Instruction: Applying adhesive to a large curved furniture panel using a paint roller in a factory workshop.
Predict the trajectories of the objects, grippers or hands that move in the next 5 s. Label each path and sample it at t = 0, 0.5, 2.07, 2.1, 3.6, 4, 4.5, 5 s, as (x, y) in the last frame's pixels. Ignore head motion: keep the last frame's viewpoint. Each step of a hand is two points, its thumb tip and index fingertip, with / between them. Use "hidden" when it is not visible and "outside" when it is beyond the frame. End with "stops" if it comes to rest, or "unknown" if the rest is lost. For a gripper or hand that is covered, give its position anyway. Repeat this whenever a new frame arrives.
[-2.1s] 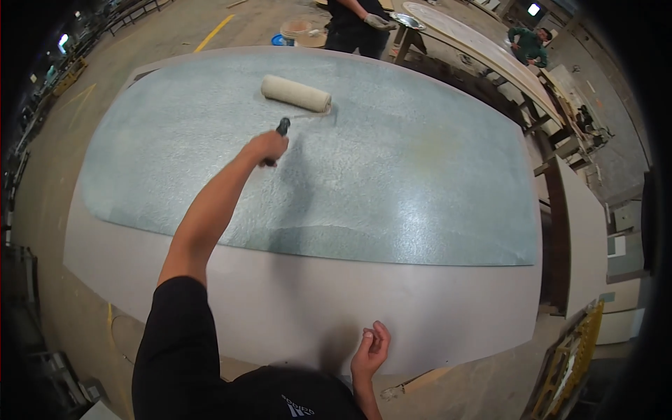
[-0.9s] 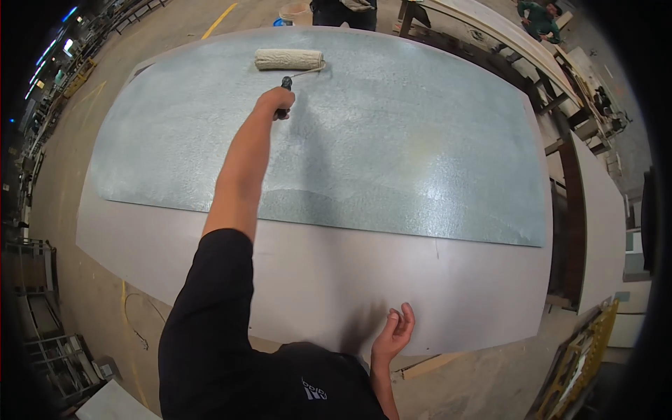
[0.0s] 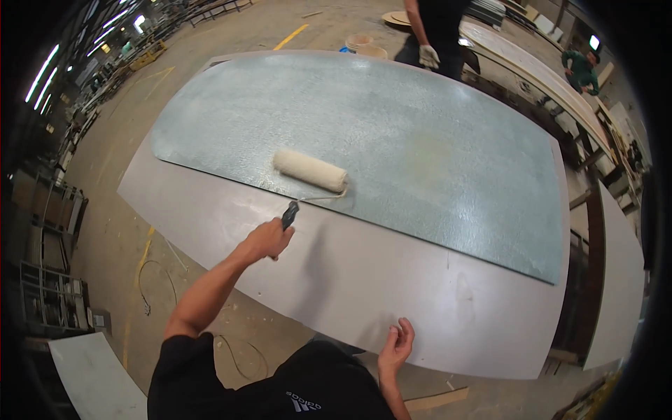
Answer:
cream paint roller with black handle: (310, 171) (380, 82) (417, 95) (422, 98) (437, 220) (475, 238) (561, 239) (540, 225)
left hand: (294, 227)/(280, 236) (376, 122)/(376, 128) (408, 134)/(403, 142) (405, 138)/(400, 147) (413, 284)/(393, 288) (439, 299)/(424, 307) (510, 357)/(509, 325) (448, 331)/(444, 318)
right hand: (395, 330)/(401, 321) (428, 310)/(435, 303) (457, 316)/(464, 307) (459, 315)/(465, 306) (494, 341)/(499, 331) (468, 352)/(467, 339) (515, 338)/(507, 327) (537, 283)/(525, 293)

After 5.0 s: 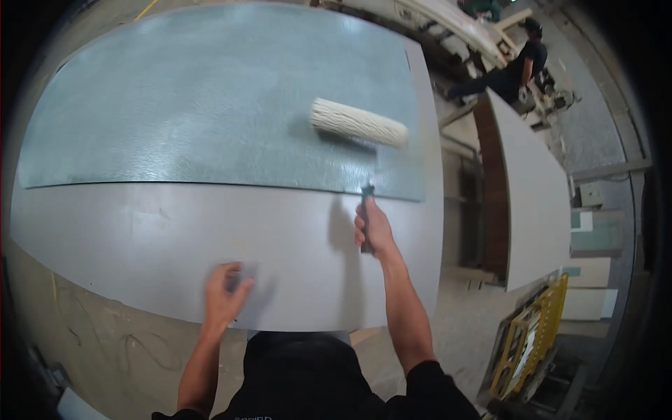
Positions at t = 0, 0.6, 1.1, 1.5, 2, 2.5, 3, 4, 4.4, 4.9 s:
cream paint roller with black handle: (359, 123) (336, 168) (328, 170) (316, 139) (284, 175) (261, 139) (233, 176) (184, 165) (408, 177) (403, 163)
left hand: (249, 283)/(238, 269) (199, 281)/(195, 287) (200, 276)/(196, 284) (204, 275)/(199, 284) (206, 280)/(201, 288) (217, 290)/(211, 297) (215, 291)/(214, 296) (205, 292)/(212, 295) (208, 283)/(214, 288) (220, 263)/(218, 269)
right hand: (372, 201)/(359, 216) (356, 245)/(350, 266) (347, 240)/(344, 262) (330, 220)/(329, 244) (304, 245)/(305, 269) (273, 221)/(271, 248) (242, 248)/(243, 275) (204, 240)/(209, 267) (358, 292)/(369, 287) (381, 232)/(390, 225)

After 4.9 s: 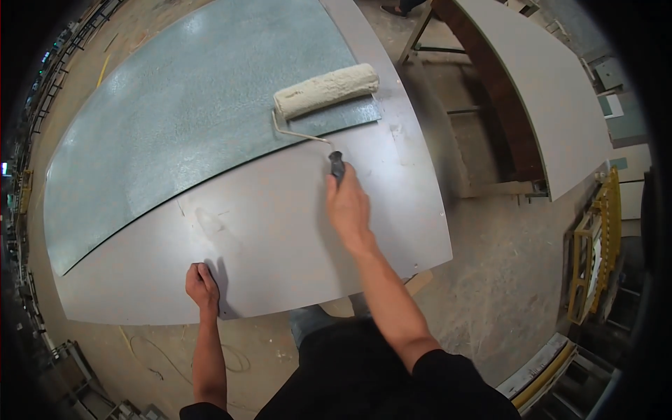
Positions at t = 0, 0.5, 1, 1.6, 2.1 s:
cream paint roller with black handle: (326, 91) (328, 98) (331, 119) (345, 129) (513, 121)
left hand: (201, 265)/(205, 270) (200, 268)/(203, 274) (194, 270)/(202, 276) (195, 268)/(202, 274) (275, 222)/(284, 226)
right hand: (334, 178)/(347, 166) (323, 197)/(336, 194) (328, 208)/(340, 206) (352, 218)/(364, 214) (512, 204)/(515, 200)

